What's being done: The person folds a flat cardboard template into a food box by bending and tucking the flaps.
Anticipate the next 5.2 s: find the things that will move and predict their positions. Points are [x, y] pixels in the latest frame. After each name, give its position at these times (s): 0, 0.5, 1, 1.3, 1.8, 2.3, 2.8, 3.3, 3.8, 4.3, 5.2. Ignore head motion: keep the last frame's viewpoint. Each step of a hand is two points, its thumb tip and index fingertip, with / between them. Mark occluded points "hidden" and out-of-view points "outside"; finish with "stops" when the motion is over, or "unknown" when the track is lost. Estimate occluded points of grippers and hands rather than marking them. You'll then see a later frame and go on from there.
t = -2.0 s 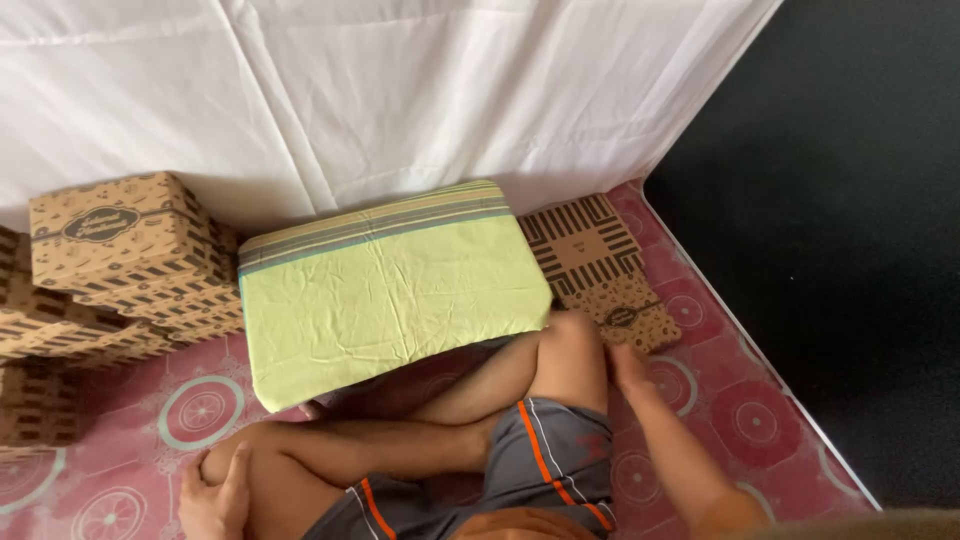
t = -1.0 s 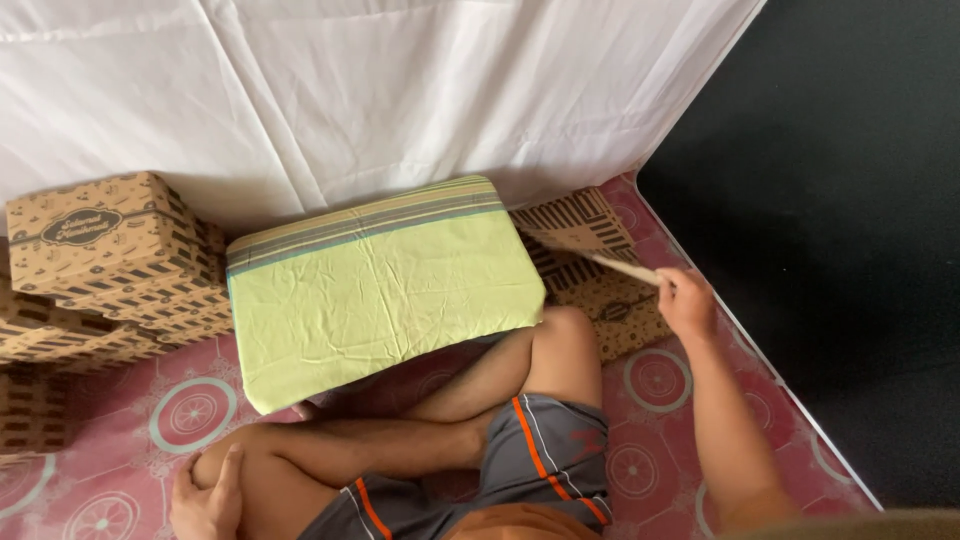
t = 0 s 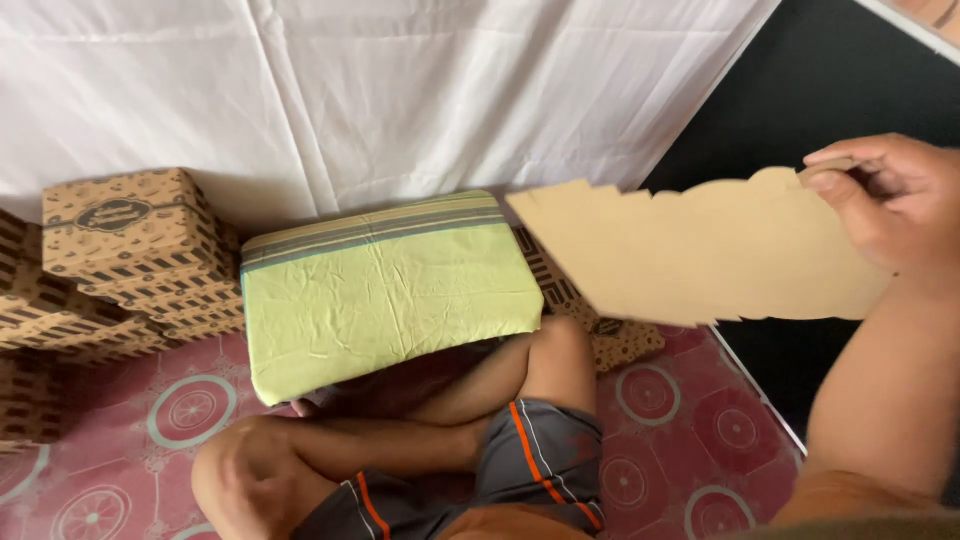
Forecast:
brown cardboard food box template: [702, 251] [561, 331] [411, 272] [410, 310] [396, 297] [391, 295] [390, 298] [390, 296] [389, 298] [388, 300] [384, 287]
right hand: [816, 181]/[820, 164] [627, 178]/[617, 143] [530, 270]/[543, 248] [512, 352]/[525, 331] [494, 334]/[495, 306] [496, 345]/[500, 325] [503, 327]/[491, 314] [513, 332]/[517, 315] [535, 322]/[500, 307] [532, 303]/[485, 282] [399, 355]/[402, 295]

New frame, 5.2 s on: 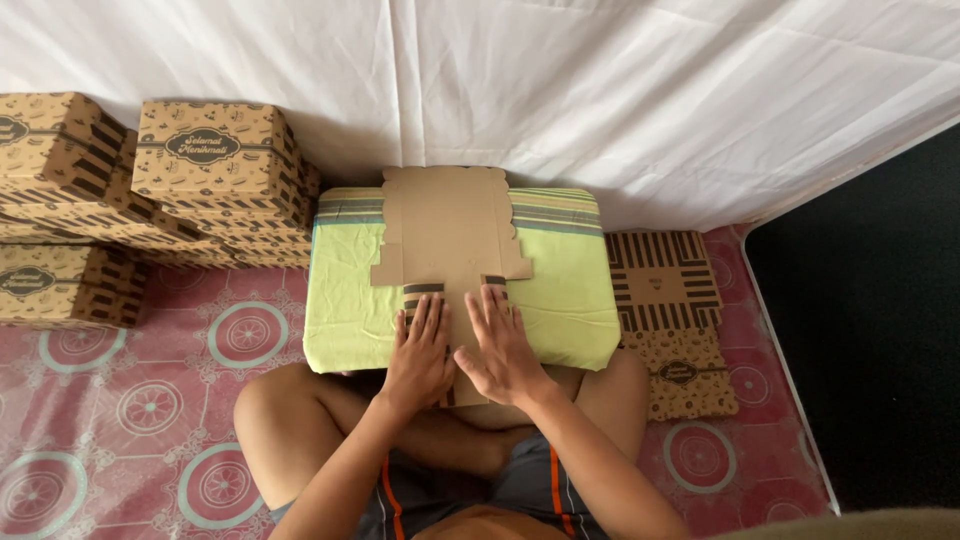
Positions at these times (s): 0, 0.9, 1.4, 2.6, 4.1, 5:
left hand: [462, 351]/[447, 307] [459, 348]/[449, 305] [460, 348]/[447, 304] [446, 337]/[430, 298] [413, 301]/[413, 299] [420, 319]/[410, 299]
right hand: [455, 356]/[470, 294] [454, 354]/[464, 300] [451, 357]/[465, 299] [482, 315]/[502, 279] [502, 300]/[515, 285] [509, 320]/[512, 308]

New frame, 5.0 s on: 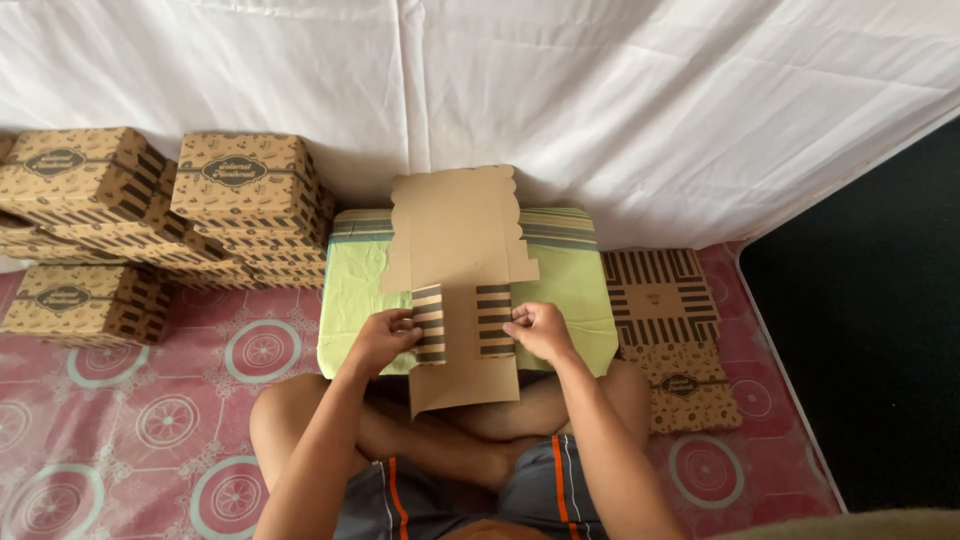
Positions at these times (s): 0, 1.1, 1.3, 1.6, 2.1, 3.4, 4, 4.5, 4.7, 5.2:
left hand: [421, 330]/[412, 311] [419, 352]/[404, 325] [420, 352]/[404, 325] [405, 364]/[409, 340] [422, 398]/[422, 391] [422, 389]/[416, 362] [426, 377]/[426, 361] stops
right hand: [507, 330]/[511, 319] [513, 355]/[517, 318] [511, 352]/[518, 319] [513, 346]/[518, 324] [515, 382]/[513, 379] [504, 376]/[517, 359] [490, 371]/[494, 349] [492, 370]/[495, 347] [494, 370]/[497, 346] [499, 386]/[511, 374]

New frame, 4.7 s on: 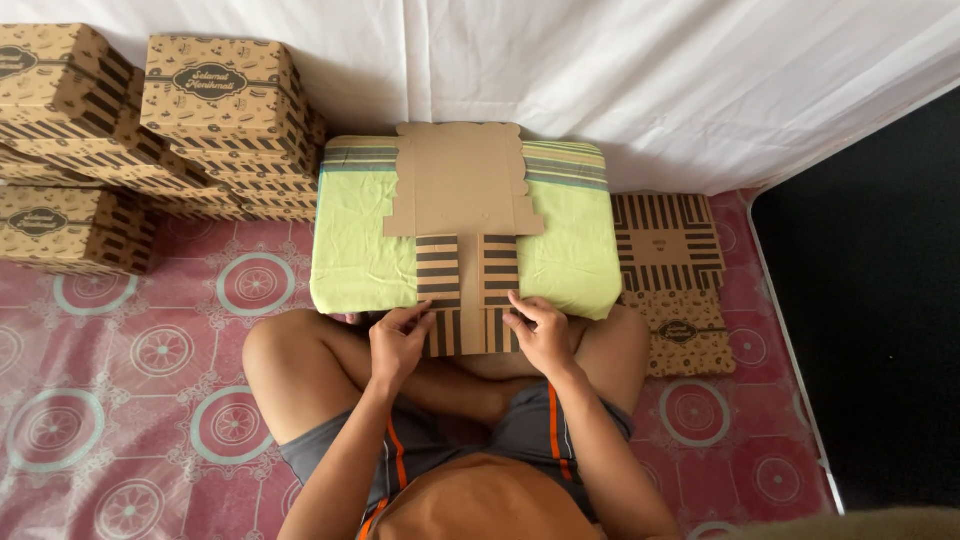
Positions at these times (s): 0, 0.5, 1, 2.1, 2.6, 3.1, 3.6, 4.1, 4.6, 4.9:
left hand: [433, 316]/[428, 302] [433, 314]/[427, 301] [425, 325]/[406, 299] [435, 350]/[436, 357] [428, 369]/[424, 365] [401, 267]/[377, 259] [434, 252]/[395, 226] [440, 248]/[402, 209] [448, 262]/[447, 235] [441, 267]/[442, 232]
right hand: [502, 315]/[506, 291] [505, 332]/[518, 321] [510, 338]/[517, 326] [520, 341]/[521, 347] [525, 352]/[527, 345] [557, 260]/[567, 249] [535, 242]/[552, 219] [530, 242]/[542, 225] [501, 240]/[520, 214] [494, 249]/[502, 220]

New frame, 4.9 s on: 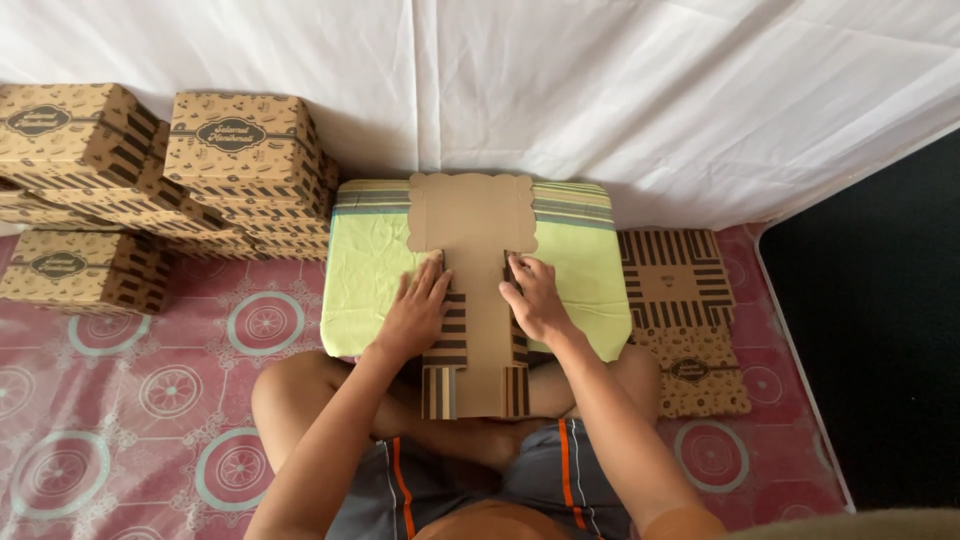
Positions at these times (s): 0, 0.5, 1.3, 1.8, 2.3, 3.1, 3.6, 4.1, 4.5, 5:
brown cardboard food box template: [474, 293] [473, 288] [474, 284] [477, 287] [477, 292] [478, 295] [477, 297] [482, 300] [475, 326] [473, 334]
left hand: [446, 305]/[447, 271] [447, 300]/[446, 268] [450, 289]/[451, 263] [444, 291]/[449, 255] [441, 287]/[444, 258] [438, 286]/[435, 266] [438, 283]/[435, 261] [440, 267]/[409, 238] [431, 277]/[409, 247] [427, 263]/[403, 245]
right hand: [499, 288]/[507, 258] [485, 301]/[503, 263] [491, 291]/[502, 261] [485, 302]/[502, 260] [509, 289]/[505, 270] [510, 279]/[512, 270] [505, 269]/[542, 246] [509, 257]/[533, 243] [519, 255]/[529, 242] [526, 256]/[532, 262]

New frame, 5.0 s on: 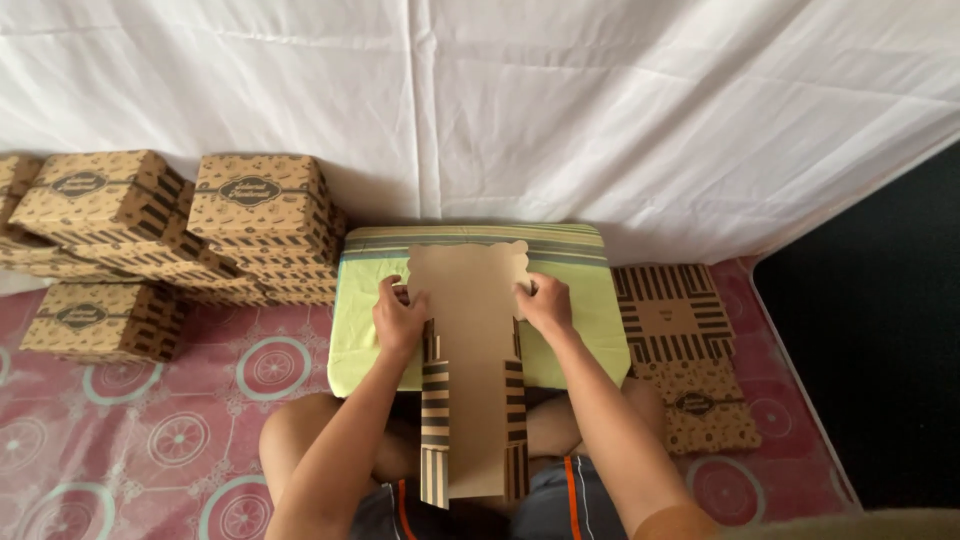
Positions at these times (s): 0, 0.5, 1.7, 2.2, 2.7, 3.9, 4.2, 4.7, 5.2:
left hand: [424, 296]/[401, 280] [430, 297]/[407, 280] [466, 268]/[435, 252] [479, 273]/[439, 256] [427, 290]/[429, 253] [431, 307]/[425, 257] [433, 310]/[426, 257] [429, 310]/[424, 259] [432, 308]/[424, 249]
right hand: [518, 285]/[525, 291] [509, 289]/[515, 269] [481, 298]/[508, 261] [484, 307]/[505, 262] [479, 303]/[505, 262] [498, 299]/[502, 265] [506, 300]/[502, 264] [507, 307]/[504, 263] [504, 310]/[521, 253]

